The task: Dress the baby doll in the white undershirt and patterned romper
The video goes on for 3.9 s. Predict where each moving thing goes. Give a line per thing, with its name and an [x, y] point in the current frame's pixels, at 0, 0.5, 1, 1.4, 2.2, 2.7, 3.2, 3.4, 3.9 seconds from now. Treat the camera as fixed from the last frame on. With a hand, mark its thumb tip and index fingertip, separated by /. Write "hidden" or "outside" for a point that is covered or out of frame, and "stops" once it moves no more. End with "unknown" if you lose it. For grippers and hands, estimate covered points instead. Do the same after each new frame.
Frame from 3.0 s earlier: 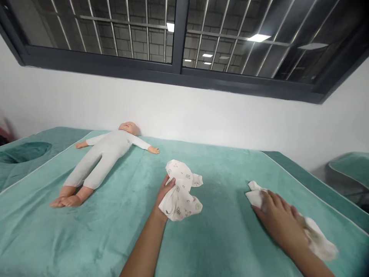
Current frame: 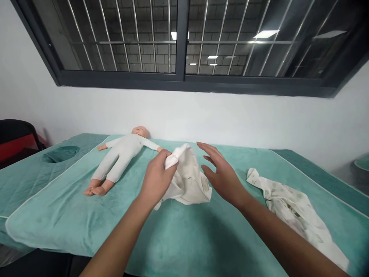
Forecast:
white wrap undershirt: [186, 178] [177, 189] [183, 167] [181, 174] [194, 213] [191, 161] [196, 186] [193, 184] [187, 180]
left hand: [180, 163]/[179, 163] [166, 166]/[160, 169] [138, 143]/[131, 149] [221, 136]/[224, 132] [186, 171]/[190, 169] [148, 145]/[155, 139] [148, 152]/[148, 150] [155, 156]/[153, 157] [171, 164]/[174, 161]
right hand: [202, 164]/[195, 144] [210, 159]/[207, 156] [222, 163]/[227, 165] [184, 209]/[180, 204] [193, 174]/[196, 176] [230, 152]/[230, 152] [230, 161]/[228, 164] [218, 163]/[221, 169] [199, 168]/[198, 163]

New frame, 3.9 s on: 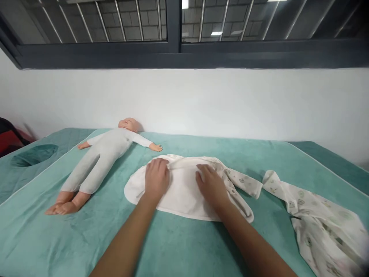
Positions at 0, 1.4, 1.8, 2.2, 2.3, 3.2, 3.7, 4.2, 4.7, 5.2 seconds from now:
white wrap undershirt: [184, 189] [187, 182] [186, 181] [185, 178] stops
left hand: [164, 168]/[167, 163] [177, 169]/[177, 163] [176, 163]/[172, 154] [175, 160]/[171, 151] [175, 161]/[171, 152] [174, 161]/[170, 155] [174, 165]/[171, 158] [174, 170]/[171, 162] stops
right hand: [200, 173]/[198, 166] [188, 167]/[196, 154] [189, 166]/[197, 156] [192, 163]/[200, 148] [191, 162]/[199, 149] [190, 159]/[197, 152] [190, 160]/[197, 152] [190, 164]/[193, 156] [187, 174]/[192, 162] [209, 215]/[201, 199]

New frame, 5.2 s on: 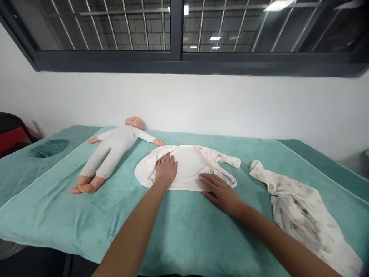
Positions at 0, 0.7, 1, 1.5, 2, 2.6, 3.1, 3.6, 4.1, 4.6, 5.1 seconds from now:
left hand: [176, 163]/[173, 156] [175, 162]/[173, 156] [176, 162]/[173, 156] [176, 162]/[173, 156] [176, 162]/[174, 156] [159, 166]/[163, 163] [158, 161]/[159, 155] [137, 152]/[135, 149] [136, 153]/[140, 149] [144, 158]/[147, 155] [170, 180]/[165, 188]
right hand: [205, 193]/[198, 181] [215, 187]/[209, 188] [185, 187]/[183, 173] [189, 192]/[182, 187] [186, 194]/[180, 195] [177, 169]/[173, 169] [164, 163]/[163, 156] [166, 152]/[166, 149] [172, 151]/[173, 150] [171, 156]/[169, 151] [168, 155]/[169, 147]

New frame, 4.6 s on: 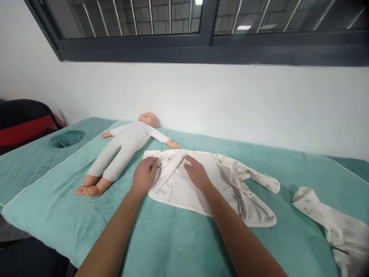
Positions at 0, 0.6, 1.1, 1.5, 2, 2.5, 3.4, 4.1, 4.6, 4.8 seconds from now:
white wrap undershirt: [202, 185] [204, 182] [204, 180] [201, 180] [200, 180] [197, 178] [196, 178] [212, 185] stops
left hand: [155, 163]/[158, 160] [184, 197]/[176, 205] [181, 193]/[174, 202] [178, 190]/[169, 202] [187, 196]/[178, 205] [268, 237]/[256, 214] [270, 235]/[261, 237] [109, 142]/[109, 144] unknown
right hand: [186, 164]/[183, 157] [182, 161]/[183, 152] [175, 184]/[173, 169] [189, 234]/[180, 219] [265, 179]/[268, 184] [274, 166]/[268, 165] [252, 173]/[251, 167] [182, 141]/[179, 143] [145, 119]/[147, 125] [139, 121]/[138, 128]

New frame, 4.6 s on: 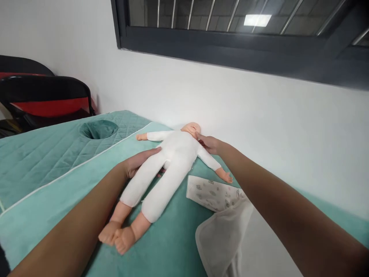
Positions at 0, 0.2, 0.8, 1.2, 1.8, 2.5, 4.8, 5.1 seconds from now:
baby doll: [176, 152] [179, 152] outside outside outside outside outside outside
white wrap undershirt: [248, 235] [248, 235] [248, 235] [248, 235] [219, 242] [227, 226] outside [299, 270]
right hand: [196, 132]/[194, 139] [189, 134]/[183, 141] [339, 206]/[308, 210] outside/[350, 215] [267, 264]/[268, 249] [266, 217]/[267, 213] outside/[342, 266] outside

